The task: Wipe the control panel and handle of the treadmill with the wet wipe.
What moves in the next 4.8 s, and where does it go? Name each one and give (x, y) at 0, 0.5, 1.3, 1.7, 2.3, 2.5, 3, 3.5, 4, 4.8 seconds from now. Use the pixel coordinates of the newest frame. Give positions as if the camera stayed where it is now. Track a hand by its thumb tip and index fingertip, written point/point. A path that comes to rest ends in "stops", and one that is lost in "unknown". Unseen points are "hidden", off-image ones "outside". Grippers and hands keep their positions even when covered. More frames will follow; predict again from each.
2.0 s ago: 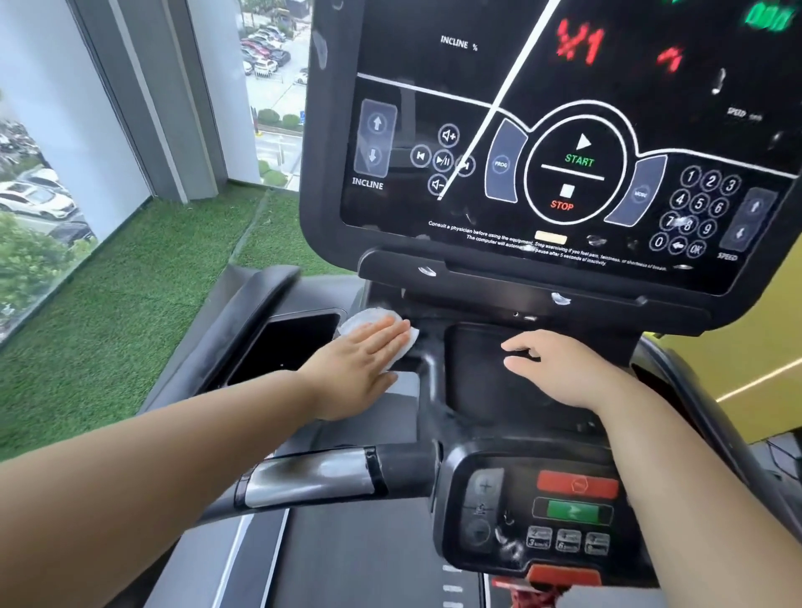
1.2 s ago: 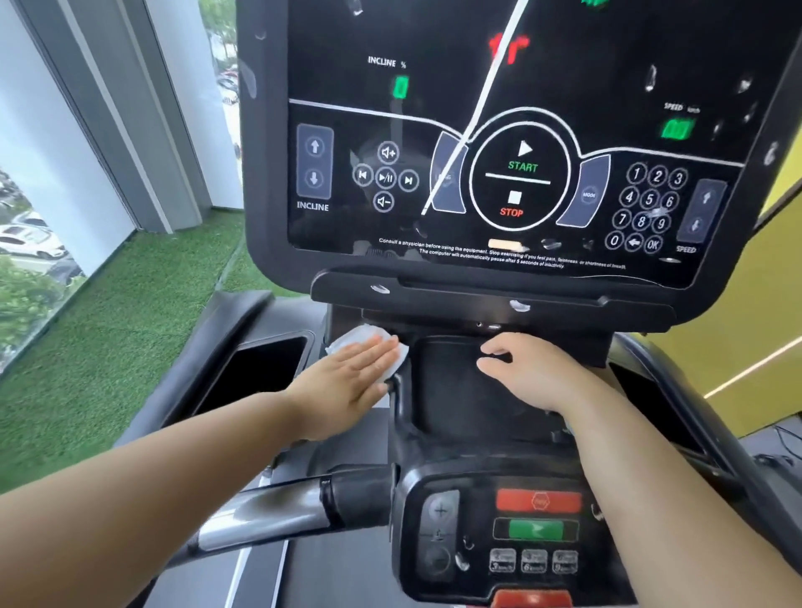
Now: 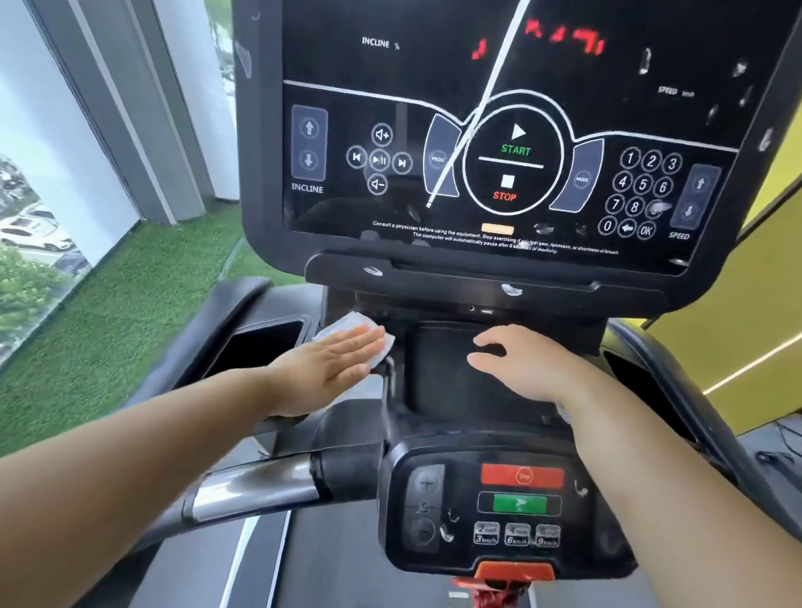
white wet wipe: (356, 335) (391, 380) (411, 338) (440, 358) (424, 348) (439, 348) (476, 350) (437, 339) (490, 343) (514, 372)
left hand: (367, 366)/(387, 325) (402, 389)/(426, 363) (432, 371)/(437, 334) (426, 325)/(439, 335) (379, 343)/(399, 334) (379, 343)/(400, 334) (391, 340)/(403, 328) (384, 344)/(404, 332) (390, 345)/(405, 329) (399, 348)/(403, 327)
right hand: (467, 351)/(469, 337) (477, 363)/(472, 348) (517, 370)/(509, 335) (475, 366)/(452, 329) (420, 383)/(407, 335) (439, 380)/(424, 332) (468, 382)/(459, 335) (420, 379)/(405, 336) (468, 381)/(453, 338) (525, 391)/(494, 365)

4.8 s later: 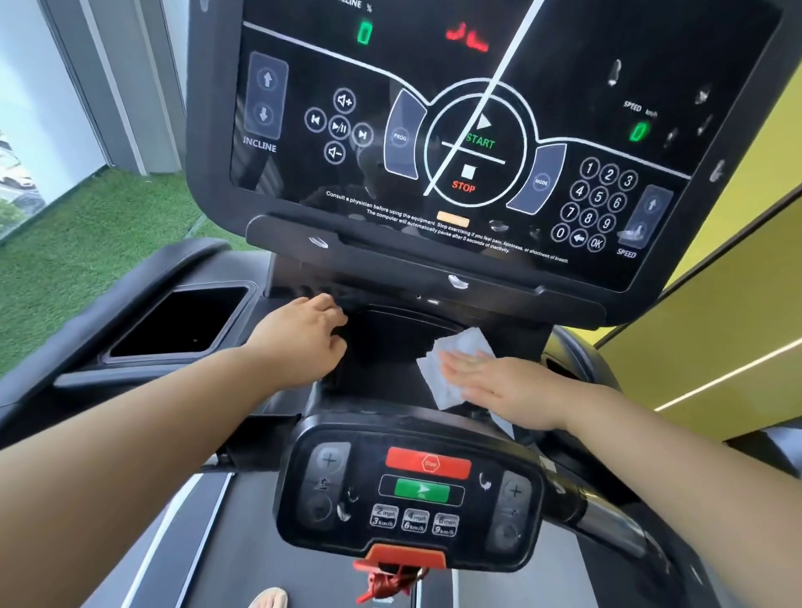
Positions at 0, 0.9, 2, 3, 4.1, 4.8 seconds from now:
white wet wipe: (454, 366) (421, 373) (376, 361) (391, 374) (420, 352) (453, 384)
left hand: (340, 327)/(350, 307) (328, 326)/(349, 309) (330, 329)/(348, 314) (333, 336)/(335, 323) (342, 334)/(337, 320) (354, 332)/(343, 309)
right hand: (460, 386)/(436, 357) (432, 388)/(401, 374) (382, 379)/(356, 364) (418, 383)/(380, 398) (446, 372)/(405, 386) (457, 386)/(446, 383)

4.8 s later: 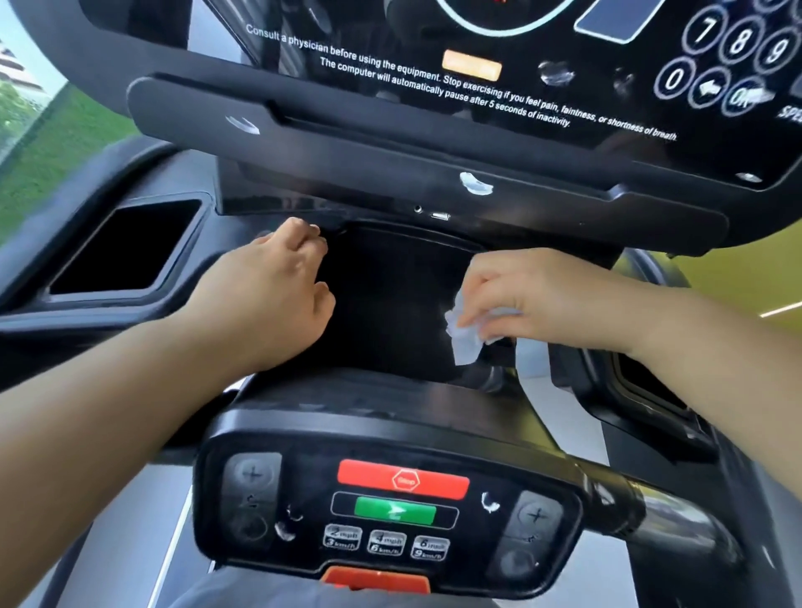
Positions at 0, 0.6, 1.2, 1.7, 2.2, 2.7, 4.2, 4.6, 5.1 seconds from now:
white wet wipe: (470, 330) (464, 382) (438, 380) (406, 367) (339, 257) (295, 329) (359, 398) (440, 398) (645, 390)
left hand: (329, 263)/(321, 228) (325, 284)/(309, 259) (312, 262)/(324, 229) (254, 273)/(297, 243) (230, 254)/(260, 220) (221, 282)/(262, 248) (318, 337)/(373, 365) (356, 334)/(404, 370) (407, 352)/(447, 384)
right hand: (475, 332)/(460, 328) (455, 385)/(443, 396) (440, 381)/(442, 400) (414, 369)/(409, 384) (363, 259)/(352, 263) (303, 313)/(292, 324) (364, 408)/(346, 400) (462, 393)/(433, 406) (646, 338)/(636, 330)

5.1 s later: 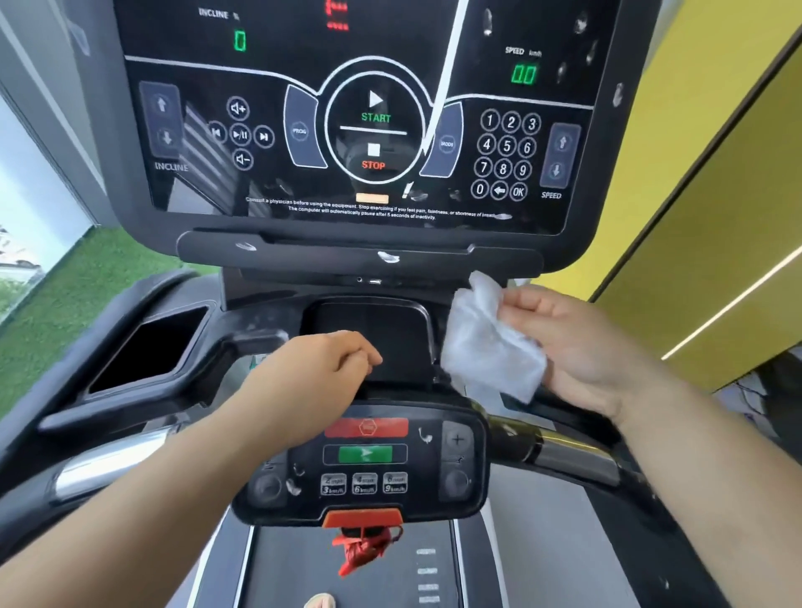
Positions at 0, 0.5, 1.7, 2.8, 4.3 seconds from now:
white wet wipe: (491, 341) (452, 390) (367, 382) (201, 478) (265, 474)
left hand: (357, 351)/(385, 367) (357, 353)/(388, 367) (236, 370)/(279, 380) (191, 405)/(246, 398) (202, 422)/(250, 393)
right hand: (485, 313)/(473, 307) (456, 396)/(435, 385) (370, 382)/(361, 367) (207, 487)/(223, 495) (265, 477)/(273, 488)

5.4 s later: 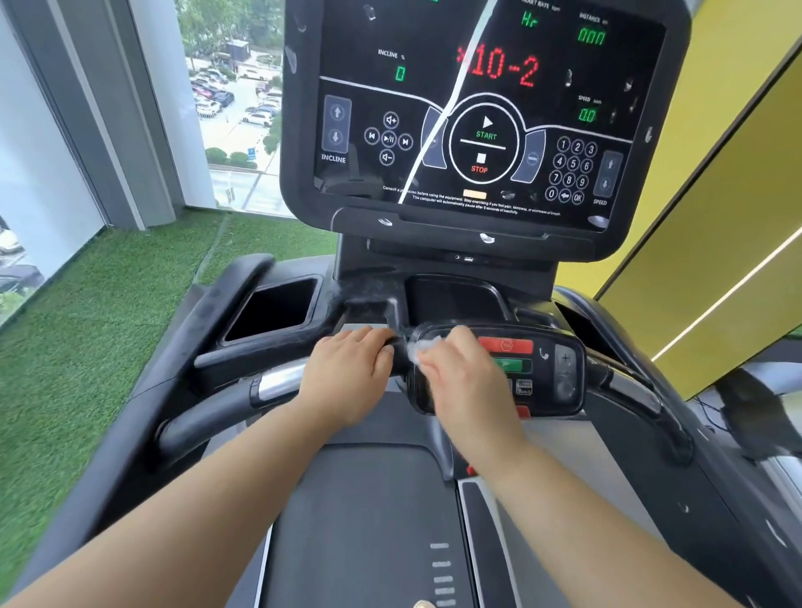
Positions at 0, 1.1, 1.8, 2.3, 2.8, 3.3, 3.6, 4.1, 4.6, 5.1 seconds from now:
white wet wipe: (422, 350) (453, 376) (501, 358) (504, 352) (487, 356) (464, 341) (535, 340) (521, 346) (528, 359) (546, 341)
left hand: (388, 341)/(393, 329) (386, 344)/(392, 332) (393, 346)/(392, 334) (404, 318)/(409, 302) (443, 325)/(457, 309) (442, 326)/(458, 308) (440, 326)/(456, 309) (444, 321)/(454, 313) (445, 327)/(451, 314) (440, 328)/(449, 315)
right hand: (427, 355)/(428, 365) (451, 382)/(459, 393) (505, 369)/(504, 372) (503, 362)/(506, 366) (491, 359)/(491, 355) (465, 339)/(471, 346) (547, 338)/(543, 344) (528, 351)/(534, 356) (537, 368)/(543, 371) (553, 349)/(556, 349)

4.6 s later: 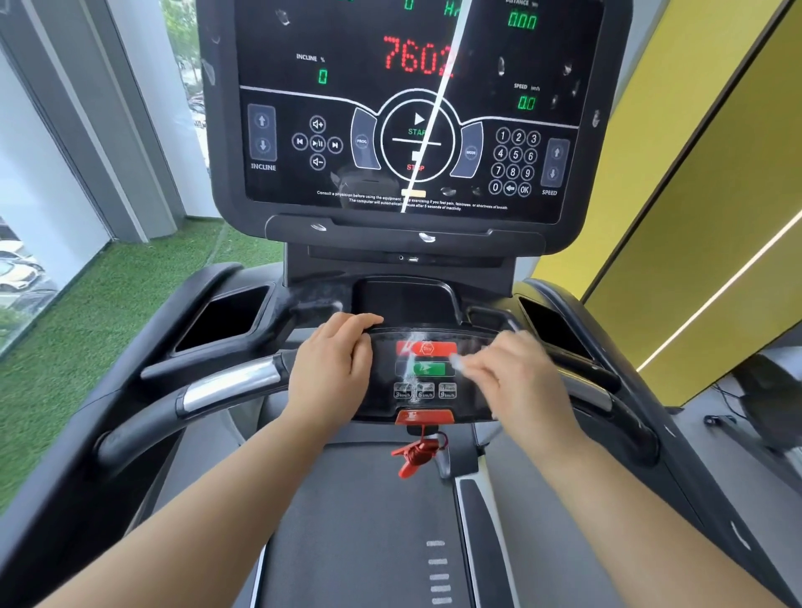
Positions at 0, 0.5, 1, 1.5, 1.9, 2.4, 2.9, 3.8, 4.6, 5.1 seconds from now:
white wet wipe: (456, 361) (476, 341) (487, 349) (479, 391) (449, 400) (357, 408) (321, 370) (378, 323) (501, 332) (519, 408)
left hand: (360, 333)/(377, 318) (361, 333)/(375, 319) (364, 335)/(377, 319) (359, 331)/(378, 314) (328, 341)/(343, 335) (317, 342)/(344, 334) (304, 339)/(336, 337) (302, 337)/(333, 339) (421, 310)/(430, 312) (459, 325)/(455, 325)
right hand: (466, 370)/(470, 373) (484, 349)/(485, 350) (499, 355)/(501, 359) (481, 397)/(489, 405) (454, 406)/(456, 404) (368, 409)/(377, 416) (328, 362)/(334, 375) (390, 309)/(377, 323) (507, 327)/(493, 320) (518, 385)/(512, 378)

